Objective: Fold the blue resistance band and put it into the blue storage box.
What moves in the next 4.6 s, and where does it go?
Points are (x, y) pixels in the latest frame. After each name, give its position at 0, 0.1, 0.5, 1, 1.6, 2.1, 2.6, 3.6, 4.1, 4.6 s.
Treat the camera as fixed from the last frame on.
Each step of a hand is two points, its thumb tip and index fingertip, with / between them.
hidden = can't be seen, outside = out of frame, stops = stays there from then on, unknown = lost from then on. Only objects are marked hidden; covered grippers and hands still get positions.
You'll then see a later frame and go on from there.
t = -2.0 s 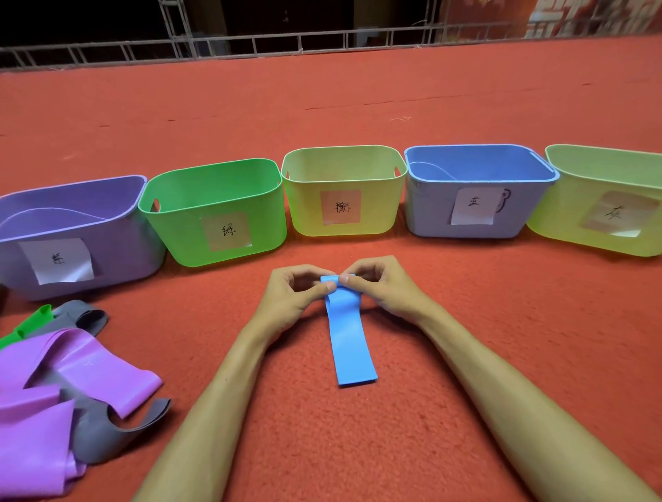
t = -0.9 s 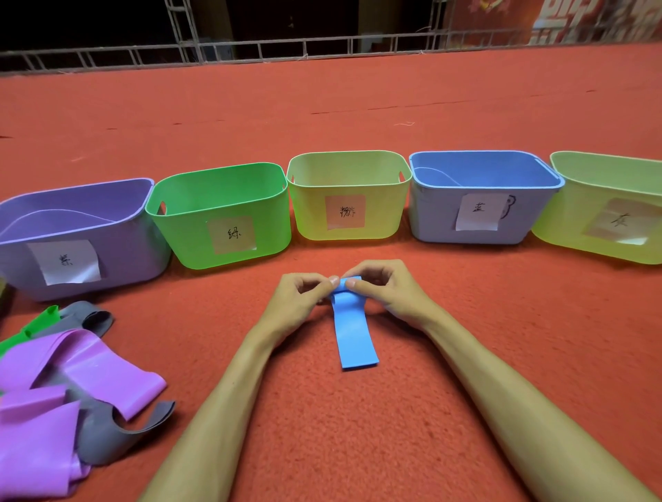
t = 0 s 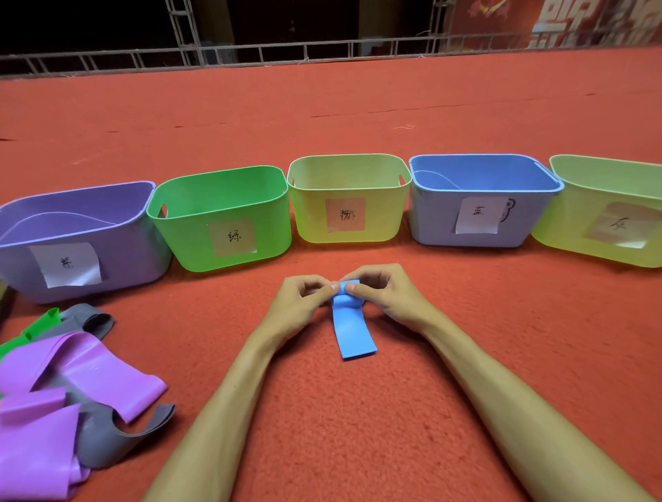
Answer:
blue resistance band: (351, 319) (351, 319) (347, 318) (349, 312) (346, 310) (348, 306) (344, 295) (345, 292) (345, 286) (339, 287)
left hand: (334, 288)/(338, 294) (335, 290)/(338, 295) (337, 297)/(338, 291) (336, 291)/(340, 293) (335, 303)/(336, 289) (335, 289)/(338, 292) (334, 298)/(335, 282) (338, 294)/(336, 281) (333, 288)/(338, 282) (329, 287)/(330, 273)

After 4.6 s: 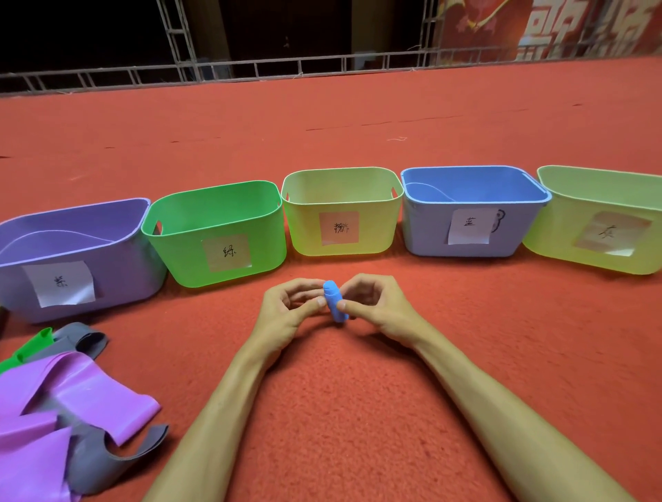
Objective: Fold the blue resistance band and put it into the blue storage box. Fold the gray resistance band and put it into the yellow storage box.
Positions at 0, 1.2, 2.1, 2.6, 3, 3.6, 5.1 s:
blue resistance band: (334, 300) (486, 172) (464, 201) hidden hidden hidden hidden
gray resistance band: (95, 461) (95, 461) (95, 461) (95, 461) (88, 473) (175, 314) (364, 413)
left hand: (324, 301)/(324, 286) (475, 189)/(475, 182) (468, 195)/(464, 186) (287, 228)/(276, 242) (91, 393)/(90, 401) (175, 311)/(198, 299) (333, 294)/(336, 297)
right hand: (339, 305)/(341, 299) (484, 182)/(495, 182) (491, 193)/(483, 191) (326, 235)/(325, 238) (138, 460)/(137, 425) (217, 256)/(215, 252) (351, 304)/(345, 300)

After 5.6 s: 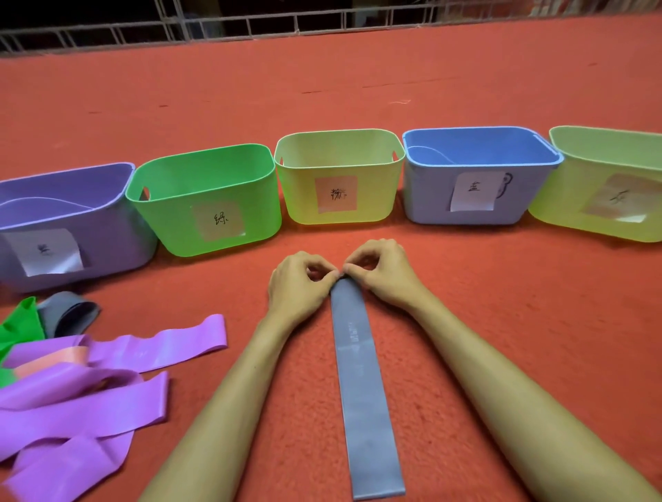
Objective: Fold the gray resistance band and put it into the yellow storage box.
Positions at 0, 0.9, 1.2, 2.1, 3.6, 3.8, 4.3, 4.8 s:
gray resistance band: (361, 381) (362, 382) (363, 384) (363, 381) (358, 368) stops
left hand: (338, 272)/(337, 273) (345, 281)/(344, 273) (343, 277)/(342, 274) (341, 284)/(342, 281) stops
right hand: (347, 268)/(345, 267) (351, 276)/(348, 275) (349, 282)/(349, 279) (347, 286)/(348, 282) (345, 281)/(345, 281) (341, 284)/(341, 280) (347, 285)/(346, 284) (346, 285)/(346, 283)

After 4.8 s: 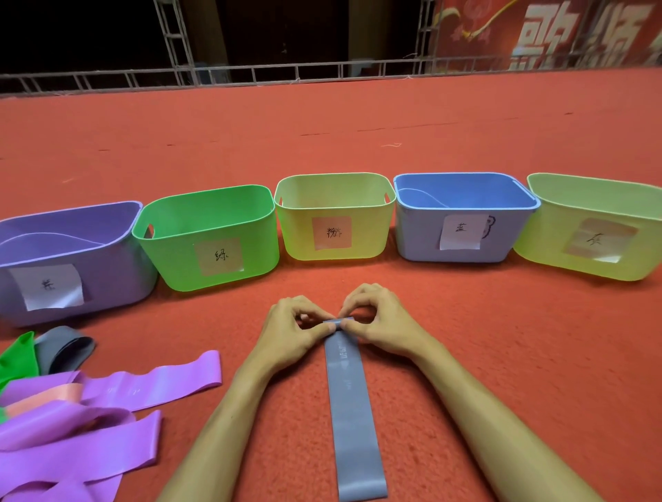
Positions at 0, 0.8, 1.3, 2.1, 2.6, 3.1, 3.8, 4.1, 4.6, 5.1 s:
gray resistance band: (351, 406) (350, 407) (348, 398) (346, 389) (345, 383) (345, 382) (341, 365) (339, 360) (339, 353) (339, 348)
right hand: (340, 322)/(340, 320) (344, 331)/(341, 324) (340, 325)/(338, 321) (338, 325)/(337, 319) (343, 318)/(340, 318) (339, 324)/(340, 320) (339, 321)/(336, 310) (342, 323)/(336, 311) (344, 313)/(339, 309) (343, 321)/(340, 305)

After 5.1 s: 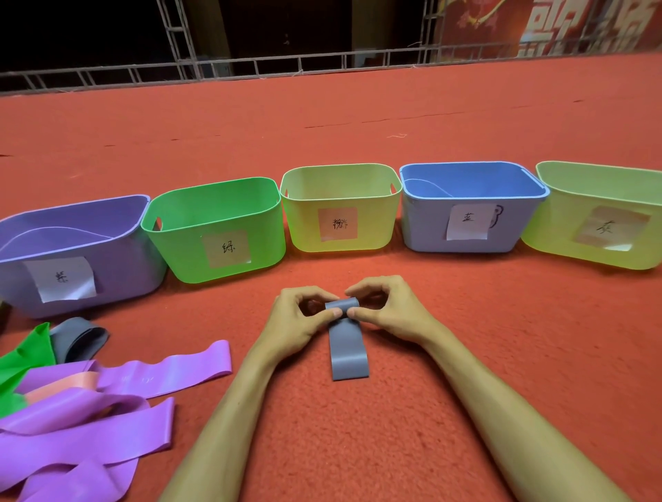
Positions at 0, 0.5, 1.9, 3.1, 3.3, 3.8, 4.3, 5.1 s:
gray resistance band: (346, 337) (345, 333) (344, 320) (341, 310) (342, 307) (338, 302) (336, 295) (572, 167)
left hand: (338, 311)/(339, 303) (337, 306)/(340, 300) (340, 310)/(341, 299) (339, 304)/(340, 296) (336, 299)/(338, 307) (337, 316)/(334, 301) (338, 311)/(335, 292) (570, 184)/(573, 171)
right hand: (350, 311)/(347, 295) (350, 302)/(345, 297) (351, 309)/(345, 296) (351, 300)/(345, 296) (352, 303)/(347, 290) (343, 310)/(345, 301) (342, 304)/(344, 292) (577, 180)/(582, 169)

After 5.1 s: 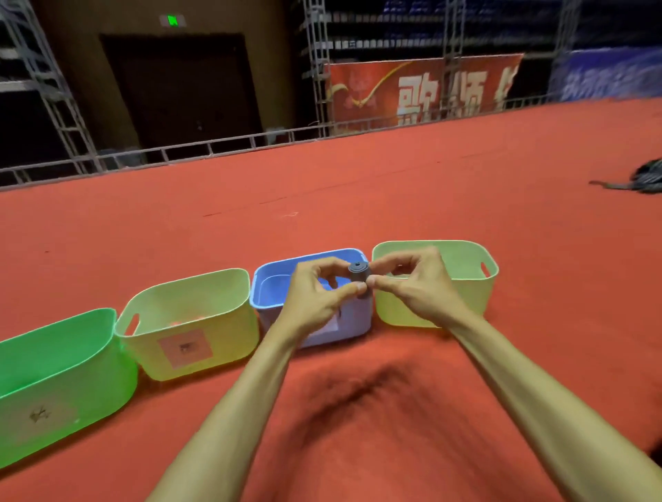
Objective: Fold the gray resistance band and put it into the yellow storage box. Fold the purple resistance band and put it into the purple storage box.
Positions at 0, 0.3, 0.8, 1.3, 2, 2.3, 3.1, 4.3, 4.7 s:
gray resistance band: (359, 274) (418, 246) (437, 276) (439, 275) hidden hidden hidden hidden hidden
purple resistance band: outside outside outside outside outside outside outside (151, 494) (168, 471)
left hand: (363, 288)/(362, 277) (424, 260)/(416, 246) (435, 284)/(429, 271) (417, 269)/(412, 256) outside outside outside outside outside
right hand: (370, 282)/(369, 272) (428, 252)/(427, 245) (445, 279)/(445, 274) (454, 255)/(447, 255) outside outside outside (183, 395)/(164, 375) (169, 370)/(154, 336)

